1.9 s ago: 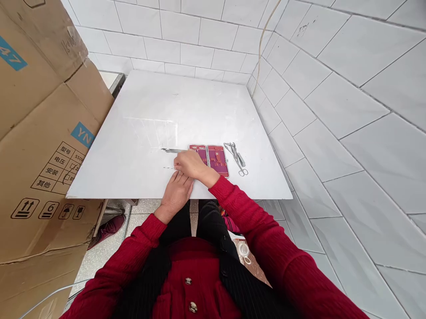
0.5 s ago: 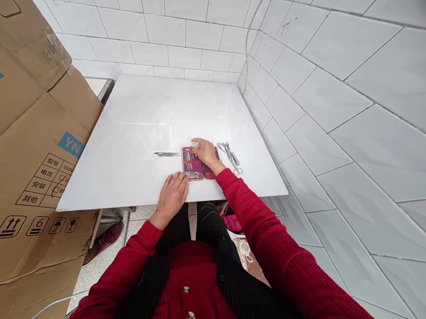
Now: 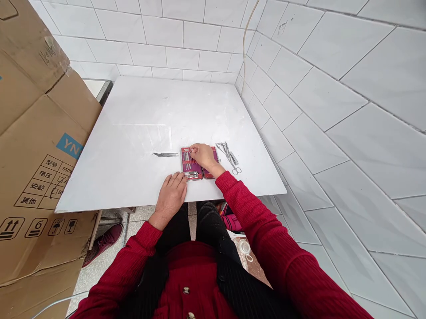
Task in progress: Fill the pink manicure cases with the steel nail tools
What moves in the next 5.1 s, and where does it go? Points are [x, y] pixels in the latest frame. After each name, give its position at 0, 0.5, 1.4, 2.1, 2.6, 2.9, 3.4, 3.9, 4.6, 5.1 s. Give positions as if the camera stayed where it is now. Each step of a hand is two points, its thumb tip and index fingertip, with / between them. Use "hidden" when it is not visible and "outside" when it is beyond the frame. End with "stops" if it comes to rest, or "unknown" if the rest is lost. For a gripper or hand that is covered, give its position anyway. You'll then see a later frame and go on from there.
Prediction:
flat steel cuticle pusher: [166, 155] [166, 155] [166, 155] [166, 155] [163, 156] [163, 156] [164, 158] [164, 157] [190, 149] [195, 151]
right hand: [194, 152]/[188, 153] [193, 154]/[189, 156] [194, 155]/[189, 154] [193, 156]/[188, 154] [171, 155]/[171, 159] [169, 153]/[170, 157] [172, 154]/[170, 157] [171, 155]/[169, 157] [190, 153]/[189, 146] [195, 155]/[191, 149]

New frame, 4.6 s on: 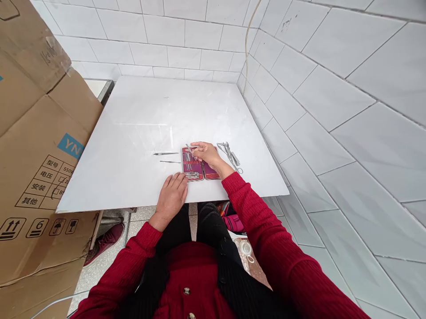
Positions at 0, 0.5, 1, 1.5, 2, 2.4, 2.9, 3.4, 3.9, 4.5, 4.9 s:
flat steel cuticle pusher: [191, 150] [195, 152] [198, 153] [199, 152] [195, 151] [194, 153] [194, 155] [192, 158] [191, 159] hidden hidden
right hand: [191, 154]/[190, 146] [196, 155]/[192, 149] [197, 157]/[192, 147] [198, 154]/[201, 145] [196, 152]/[193, 142] [199, 148]/[192, 144] [202, 150]/[193, 146] [201, 154]/[193, 152] [200, 154]/[193, 152] [175, 160]/[175, 163] [176, 160]/[174, 162]

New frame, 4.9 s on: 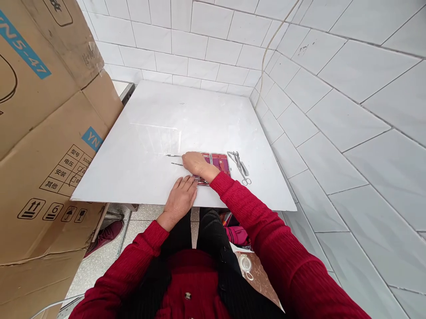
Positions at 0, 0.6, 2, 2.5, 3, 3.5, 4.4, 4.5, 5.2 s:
thin steel pick: [180, 165] [190, 158] [209, 154] [207, 158] [205, 161] [205, 163] hidden hidden hidden
right hand: [187, 163]/[185, 164] [190, 164]/[189, 158] [209, 157]/[207, 145] [207, 158]/[205, 148] [213, 155]/[203, 154] [213, 156]/[203, 156] [187, 155]/[185, 158] [184, 155]/[181, 156] [183, 157]/[179, 158]

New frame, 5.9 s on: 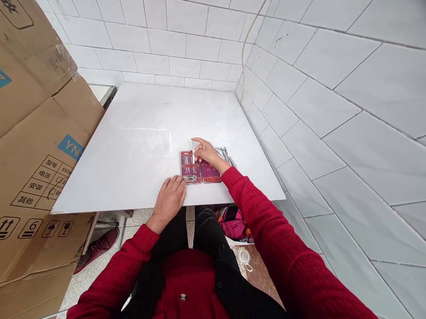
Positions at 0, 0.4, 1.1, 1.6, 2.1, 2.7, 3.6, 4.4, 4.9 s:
pointed steel nail file: [193, 152] [196, 151] [196, 154] [195, 156] [195, 159] stops
right hand: [193, 156]/[190, 140] [197, 154]/[193, 139] [202, 148]/[195, 143] [201, 150]/[193, 147] [202, 153]/[194, 152] [197, 162]/[194, 159] [194, 166]/[194, 159] [202, 163]/[197, 159] [204, 186]/[200, 178]

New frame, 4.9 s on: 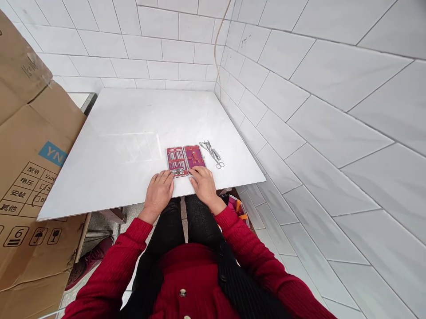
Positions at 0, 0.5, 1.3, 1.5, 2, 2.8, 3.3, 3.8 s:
short flat steel nail tool: hidden hidden hidden hidden hidden [216, 152] [214, 151] [206, 143]
right hand: [190, 178]/[186, 171] [189, 179]/[186, 170] [182, 173]/[182, 166] [183, 173]/[182, 165] [183, 174]/[183, 165] [217, 148]/[214, 151] [214, 147]/[213, 148] [199, 146]/[201, 141]

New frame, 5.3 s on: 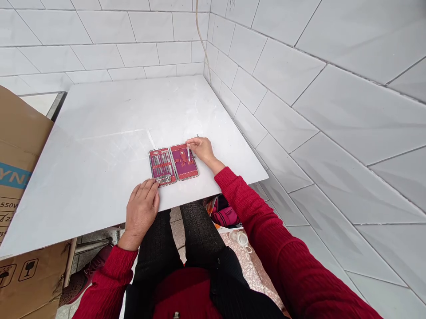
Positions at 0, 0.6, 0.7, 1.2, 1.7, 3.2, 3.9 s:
steel tweezers: hidden hidden hidden hidden hidden [200, 140] [192, 146]
right hand: [186, 145]/[185, 144] [190, 146]/[182, 148] [192, 146]/[182, 148] [191, 151]/[182, 152] [195, 152]/[185, 150] [198, 144]/[201, 146] [190, 151]/[186, 141]

